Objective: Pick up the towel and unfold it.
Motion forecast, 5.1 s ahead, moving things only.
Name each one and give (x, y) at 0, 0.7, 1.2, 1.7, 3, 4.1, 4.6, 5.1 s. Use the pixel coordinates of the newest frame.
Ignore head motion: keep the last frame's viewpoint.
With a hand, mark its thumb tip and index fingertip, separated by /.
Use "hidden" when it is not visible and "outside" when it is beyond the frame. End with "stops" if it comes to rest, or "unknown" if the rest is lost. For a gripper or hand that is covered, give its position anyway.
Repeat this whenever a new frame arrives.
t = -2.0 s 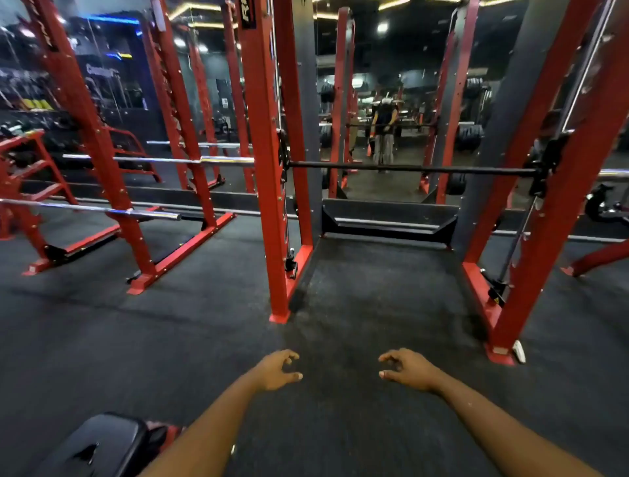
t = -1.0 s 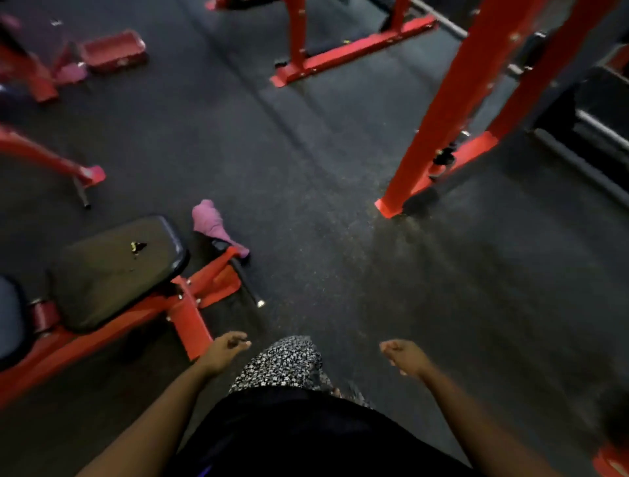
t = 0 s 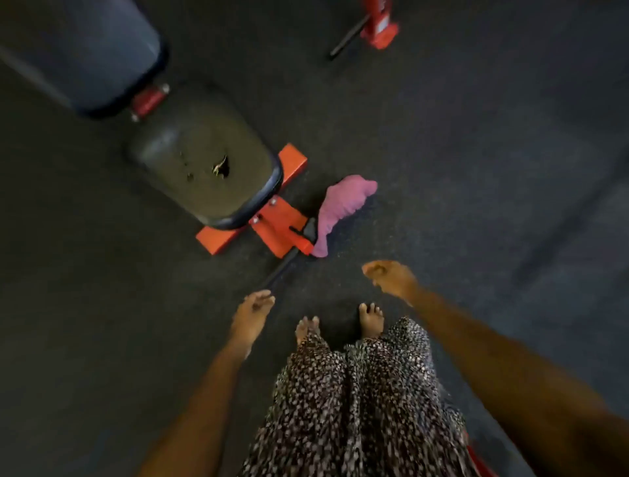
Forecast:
pink towel with black trim: (339, 205) (340, 208) (350, 314) (198, 461) outside outside outside outside
left hand: (273, 303)/(272, 299) (297, 294)/(297, 291) (300, 341)/(306, 334) outside outside outside outside outside
right hand: (369, 272)/(363, 275) (325, 231)/(331, 240) (353, 281)/(354, 291) outside/(170, 476) outside outside outside outside

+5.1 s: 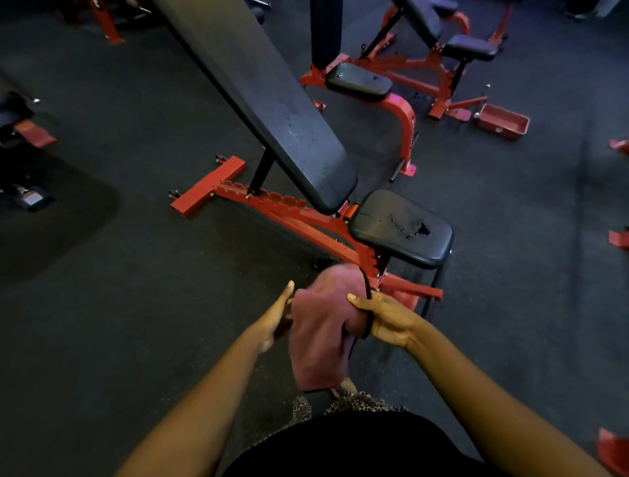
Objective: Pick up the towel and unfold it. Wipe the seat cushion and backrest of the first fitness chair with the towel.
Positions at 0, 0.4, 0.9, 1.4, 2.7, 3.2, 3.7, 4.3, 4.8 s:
pink towel with black trim: (326, 327) (346, 316) (367, 261) (398, 208) (405, 217) (392, 219) (366, 213) (380, 196) (393, 203)
left hand: (296, 279)/(316, 301) (325, 276)/(333, 279) (359, 261)/(355, 240) (389, 193)/(373, 197) (413, 214)/(396, 208) (379, 203)/(386, 216) (344, 227)/(351, 233) (352, 223)/(354, 229) (370, 218)/(354, 219)
right hand: (349, 300)/(339, 293) (380, 279)/(375, 270) (395, 284)/(388, 253) (421, 186)/(421, 184) (415, 200)/(412, 183) (395, 219)/(404, 207) (363, 225)/(358, 211) (374, 198)/(373, 187) (386, 208)/(388, 199)

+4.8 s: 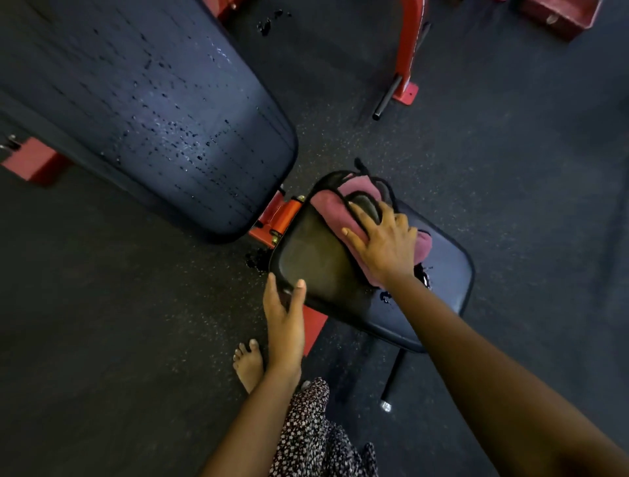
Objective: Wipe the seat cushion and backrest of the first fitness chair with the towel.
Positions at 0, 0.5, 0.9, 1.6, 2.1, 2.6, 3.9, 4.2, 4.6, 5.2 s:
pink towel with black trim: (364, 221) (409, 289) (487, 267) (405, 199) (476, 269) (459, 344) (328, 236) (341, 188) (306, 222) (279, 282)
left hand: (304, 280)/(276, 267) (394, 277)/(375, 238) (420, 272)/(412, 239) (411, 275)/(412, 241) (411, 275)/(412, 240) (416, 277)/(412, 240) (265, 231)/(274, 250) (264, 242)/(284, 245) (245, 251)/(264, 248) (109, 330)/(120, 312)
right hand: (347, 235)/(355, 208) (395, 302)/(404, 274) (487, 260)/(498, 245) (406, 206)/(403, 185) (470, 264)/(476, 260) (449, 332)/(460, 352) (305, 251)/(320, 207) (325, 196)/(321, 165) (292, 250)/(281, 222) (271, 288)/(245, 238)

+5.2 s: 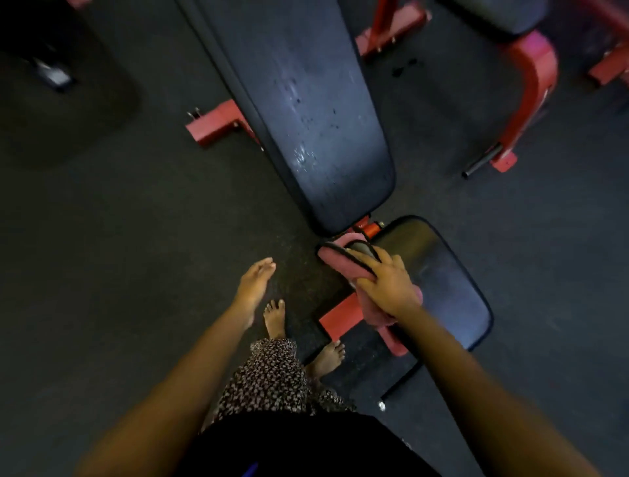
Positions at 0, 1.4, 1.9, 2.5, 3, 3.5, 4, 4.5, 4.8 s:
pink towel with black trim: (362, 270) outside outside outside outside outside outside (332, 29) (349, 70)
left hand: (272, 260)/(273, 253) outside outside outside outside outside outside outside outside
right hand: (357, 272)/(352, 241) outside outside outside outside outside outside (331, 18)/(357, 10) (356, 55)/(375, 64)

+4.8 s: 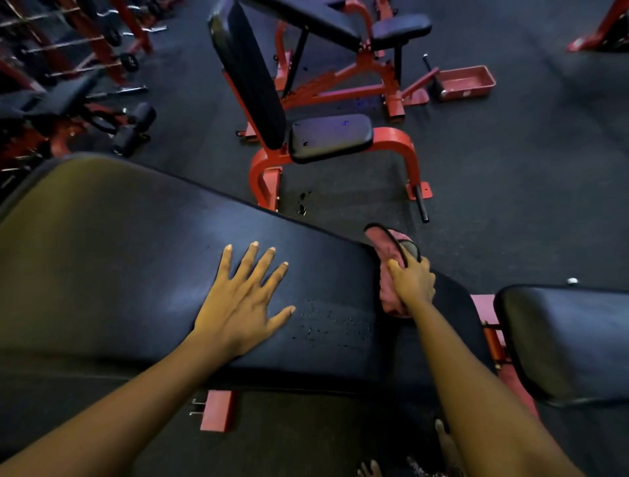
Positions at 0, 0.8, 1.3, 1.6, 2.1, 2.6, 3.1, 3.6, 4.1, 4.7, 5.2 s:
pink towel with black trim: (394, 268) (401, 350) (459, 346) (406, 276) (462, 291) (490, 312) (488, 360) (473, 287) (497, 351) (465, 402) (385, 398)
left hand: (294, 302)/(276, 269) (355, 334)/(345, 285) (412, 344)/(402, 297) (391, 342)/(379, 312) (449, 328)/(449, 297) (440, 336)/(431, 308) (440, 335)/(430, 308) (441, 336)/(434, 307) (452, 334)/(441, 306) (380, 368)/(373, 342) (354, 373)/(365, 330)
right hand: (395, 256)/(404, 245) (396, 344)/(411, 318) (461, 334)/(467, 314) (394, 278)/(403, 252) (457, 287)/(470, 273) (493, 311)/(498, 306) (485, 357)/(500, 348) (470, 285)/(474, 282) (495, 351)/(503, 347) (469, 396)/(480, 414) (371, 390)/(416, 399)

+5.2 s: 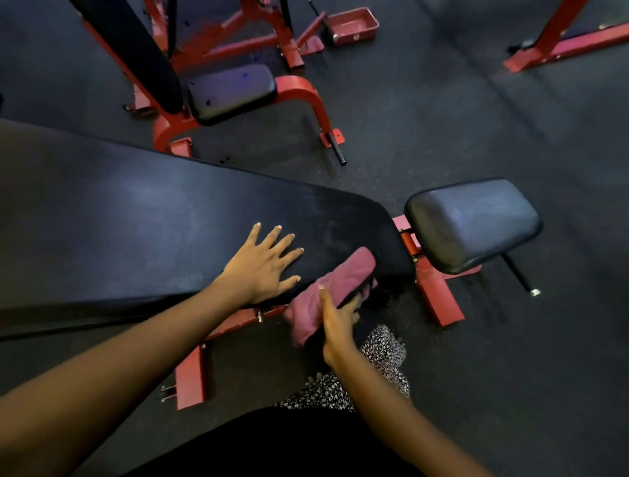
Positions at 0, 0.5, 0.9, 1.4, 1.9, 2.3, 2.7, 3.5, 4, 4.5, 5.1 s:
pink towel with black trim: (330, 293) (285, 296) (245, 282) (49, 308) outside outside outside (233, 166) (321, 184) (345, 190) (381, 209)
left hand: (300, 276)/(302, 244) (183, 344)/(170, 331) (96, 371)/(141, 312) (67, 396)/(82, 355) outside outside (36, 177)/outside (201, 202)/(159, 189) (312, 204)/(294, 182) (332, 201)/(313, 196) (373, 217)/(360, 203)
right hand: (317, 288)/(355, 288) (295, 316)/(280, 269) (276, 311)/(236, 318) (97, 349)/(44, 354) outside outside outside (225, 163)/(216, 149) (320, 183)/(310, 172) (330, 183)/(329, 179) (379, 197)/(382, 208)

